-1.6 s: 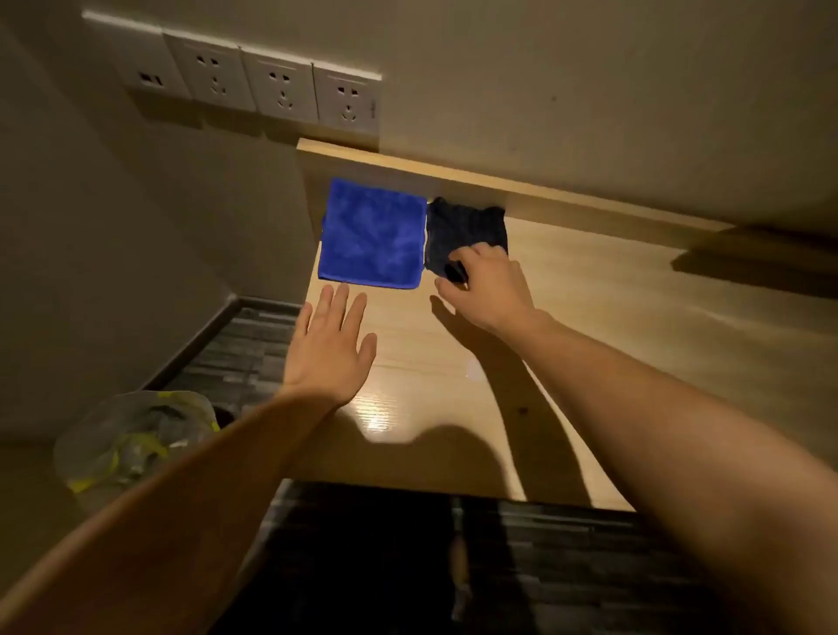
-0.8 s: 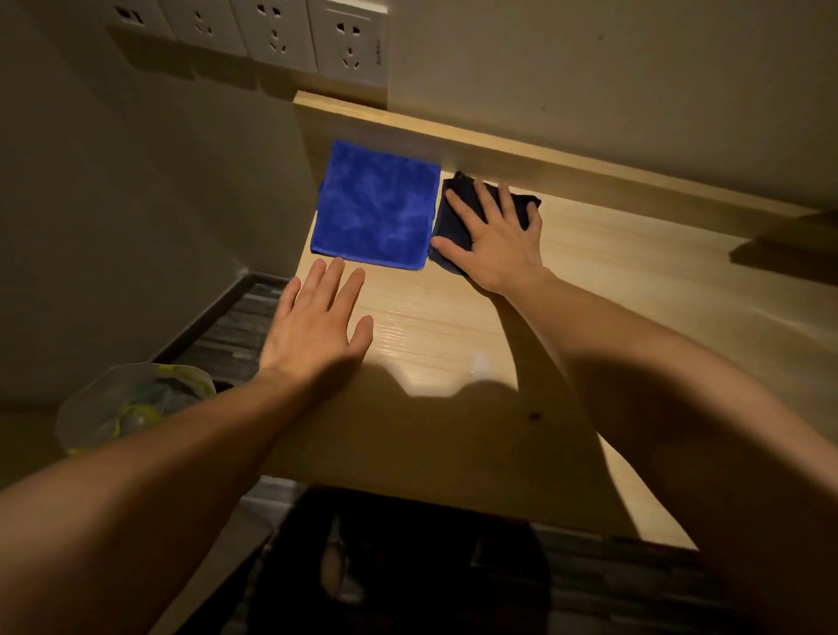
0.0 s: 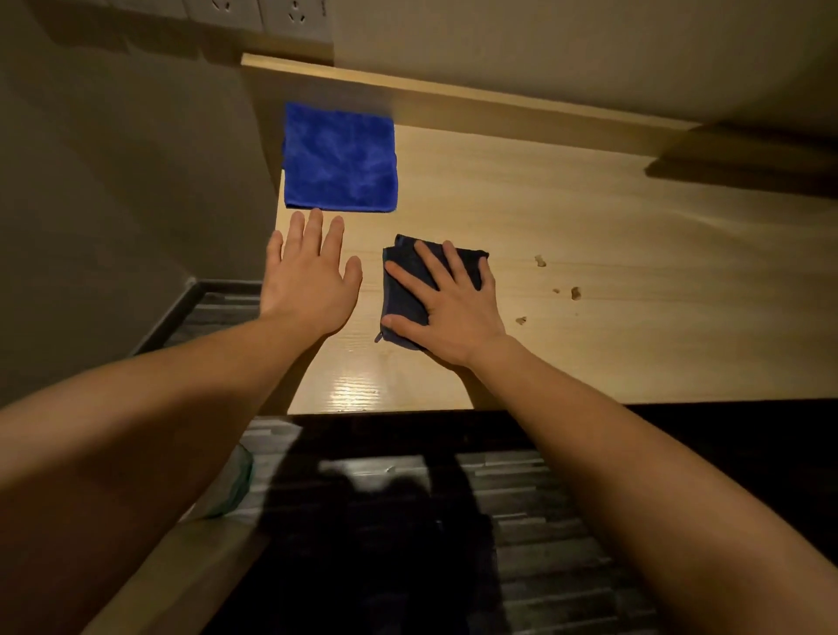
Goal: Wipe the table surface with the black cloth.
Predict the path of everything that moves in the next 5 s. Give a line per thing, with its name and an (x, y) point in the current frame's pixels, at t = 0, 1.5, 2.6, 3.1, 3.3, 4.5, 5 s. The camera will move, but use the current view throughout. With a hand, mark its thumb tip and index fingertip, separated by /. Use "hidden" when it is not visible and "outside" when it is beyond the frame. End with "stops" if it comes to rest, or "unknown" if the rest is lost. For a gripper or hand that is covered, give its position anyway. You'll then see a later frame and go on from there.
black cloth: (433, 293) (504, 168) (518, 296) (522, 373) (533, 403) (550, 177) (571, 260)
left hand: (354, 252)/(333, 215) (440, 251)/(415, 214) (445, 253)/(418, 216) (471, 251)/(445, 235) (500, 251)/(477, 227) (509, 260)/(477, 219) (510, 260)/(477, 221)
right hand: (388, 314)/(393, 260) (482, 157)/(475, 157) (481, 317)/(472, 271) (497, 378)/(480, 344) (513, 395)/(487, 377) (525, 182)/(509, 157) (549, 264)/(529, 237)

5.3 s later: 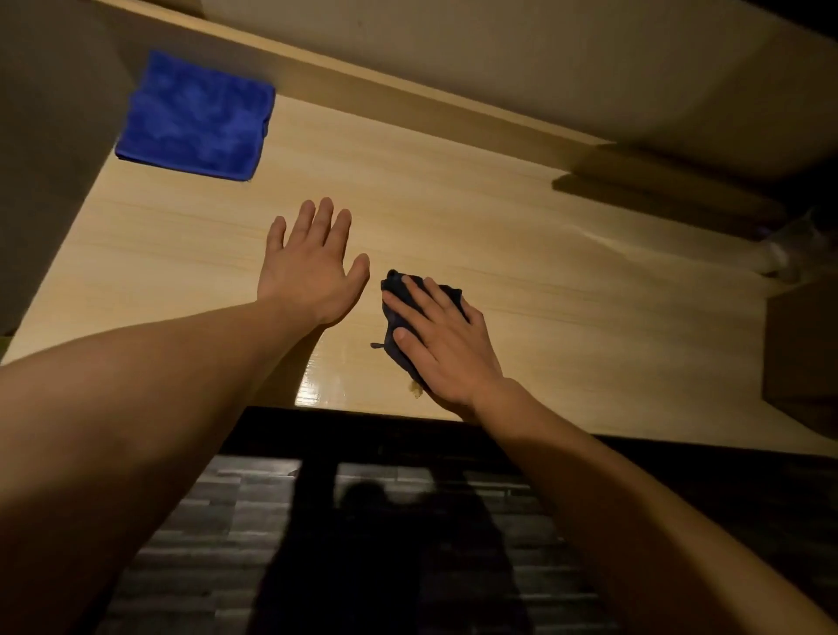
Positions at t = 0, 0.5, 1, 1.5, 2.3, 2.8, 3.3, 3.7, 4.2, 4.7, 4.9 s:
black cloth: (423, 326) (411, 443) (473, 364) (514, 205) (506, 258) (502, 364) (553, 371) (560, 219) (554, 198) (567, 264) (569, 303)
left hand: (363, 249)/(340, 206) (360, 253)/(339, 208) (366, 253)/(346, 207) (443, 252)/(418, 211) (444, 252)/(418, 212) (447, 253)/(420, 213) (497, 268)/(479, 227) stops
right hand: (402, 324)/(390, 290) (414, 419)/(388, 395) (471, 358)/(451, 325) (504, 181)/(494, 165) (470, 268)/(470, 222) (475, 371)/(468, 325) (555, 350)/(533, 331) (551, 195)/(537, 195) (521, 205)/(521, 171) (534, 275)/(530, 238) (537, 318)/(534, 276)

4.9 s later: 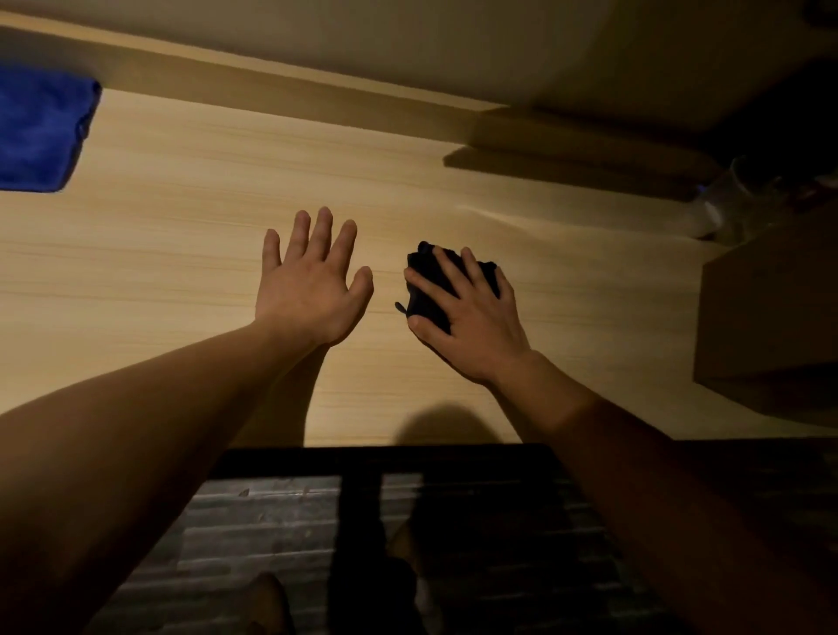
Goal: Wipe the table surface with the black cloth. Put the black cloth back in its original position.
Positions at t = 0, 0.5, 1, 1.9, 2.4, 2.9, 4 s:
black cloth: (452, 295) (454, 394) (503, 245) (493, 232) (499, 339) (483, 410) (143, 131)
left hand: (366, 262)/(346, 215) (413, 264)/(405, 214) (438, 278)/(419, 227) (440, 278)/(420, 227) (440, 279)/(421, 230) (426, 316)/(428, 315) (46, 63)/(84, 78)
right hand: (413, 315)/(412, 267) (425, 416)/(417, 371) (494, 225)/(483, 203) (464, 248)/(458, 207) (472, 358)/(464, 312) (462, 423)/(448, 376) (155, 89)/(159, 88)

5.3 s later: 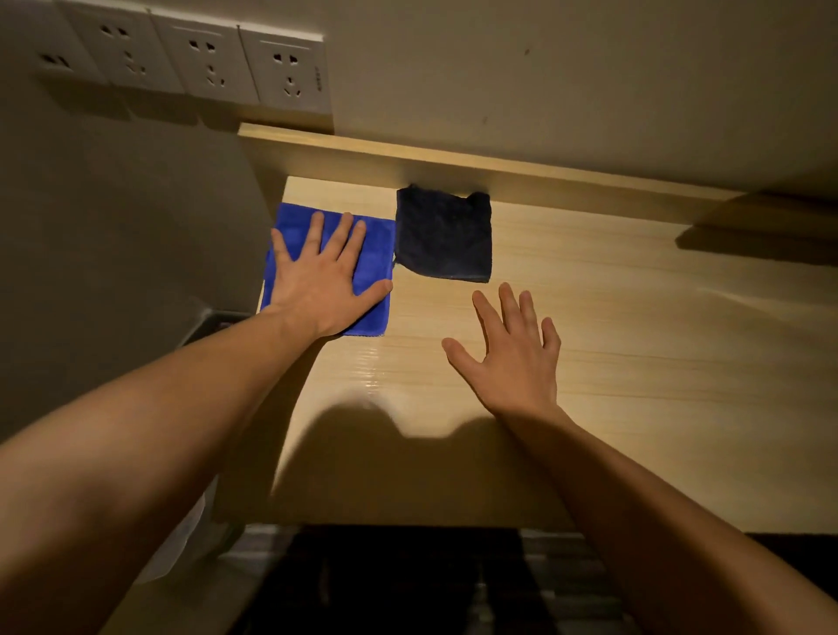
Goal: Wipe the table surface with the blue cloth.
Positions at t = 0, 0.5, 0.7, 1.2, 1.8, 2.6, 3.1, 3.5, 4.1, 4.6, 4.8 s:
blue cloth: (331, 270) (316, 381) (314, 419) (400, 484) (422, 316) (419, 417) (473, 485) (521, 271) (516, 259) (519, 391) (523, 450)
left hand: (390, 276)/(358, 218) (379, 398)/(349, 330) (373, 436)/(346, 369) (422, 506)/(410, 472) (481, 325)/(445, 273) (495, 435)/(467, 372) (521, 490)/(502, 452) (582, 257)/(558, 245) (585, 269)/(561, 225) (600, 409)/(576, 351) (607, 470)/(579, 406)
right hand: (451, 333)/(482, 292) (458, 361)/(486, 310) (515, 398)/(538, 346) (540, 409)/(559, 358) (538, 404)/(560, 355) (541, 407)/(560, 356) (590, 391)/(597, 350) (624, 371)/(638, 324) stops

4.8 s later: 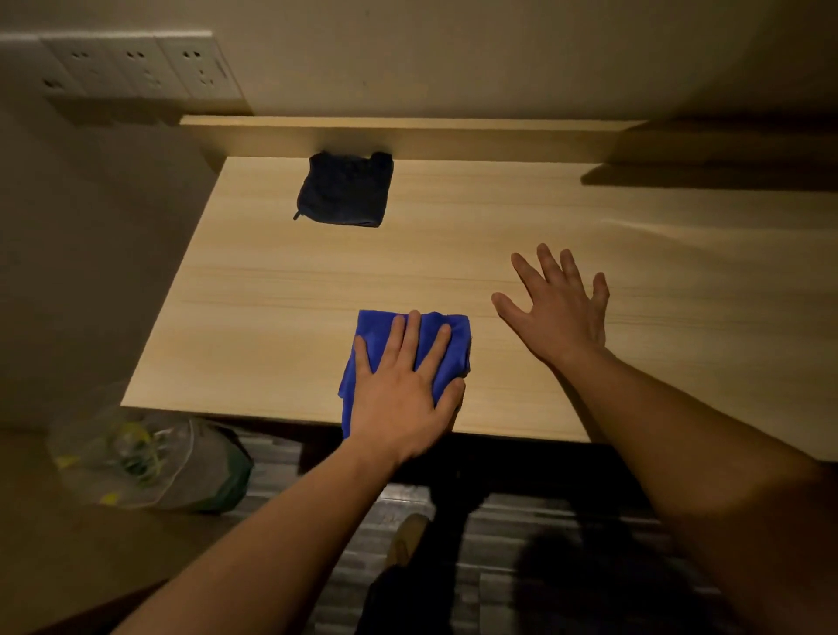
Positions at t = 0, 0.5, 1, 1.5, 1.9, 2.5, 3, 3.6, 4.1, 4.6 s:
blue cloth: (407, 372) (455, 361) (499, 197) (494, 203) (504, 232) (518, 355) (538, 420) (560, 200) (573, 224) (595, 317)
left hand: (458, 375)/(442, 321) (484, 358)/(478, 330) (491, 197)/(468, 163) (417, 252)/(399, 219) (418, 251)/(400, 218) (440, 258)/(425, 220) (500, 275)/(479, 240) stops
right hand: (497, 292)/(522, 253) (529, 287)/(533, 266) (549, 241)/(552, 215) (445, 210)/(471, 167) (453, 238)/(477, 195) (468, 360)/(486, 306) (512, 420)/(512, 395) (533, 192)/(543, 170) (527, 230)/(545, 188) (547, 325)/(564, 271)

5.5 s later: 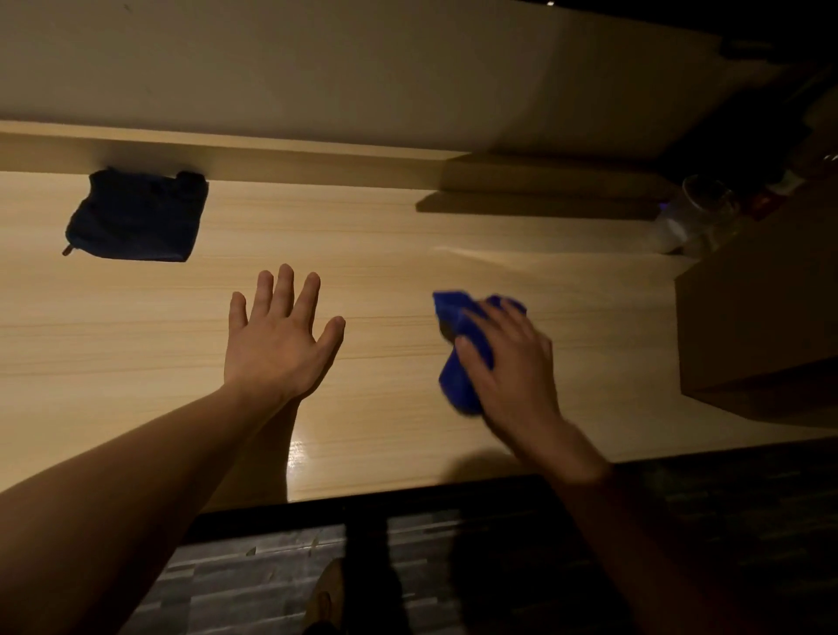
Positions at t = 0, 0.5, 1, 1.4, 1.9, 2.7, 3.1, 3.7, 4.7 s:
blue cloth: (479, 347) (462, 228) (467, 244) (485, 307) (506, 384) (525, 292) (522, 236) (533, 268) (558, 443)
left hand: (337, 312)/(309, 269) (338, 311)/(310, 267) (336, 311)/(309, 266) (336, 310)/(309, 267) (336, 311)/(309, 268) (347, 316)/(310, 267) (347, 315)/(310, 267) (347, 315)/(309, 266) (337, 329)/(310, 294)
right hand: (464, 338)/(463, 308) (436, 218)/(445, 201) (429, 251)/(440, 212) (444, 312)/(456, 265) (469, 388)/(476, 335) (513, 284)/(513, 261) (496, 226)/(513, 209) (497, 268)/(508, 232) (540, 438)/(542, 409)

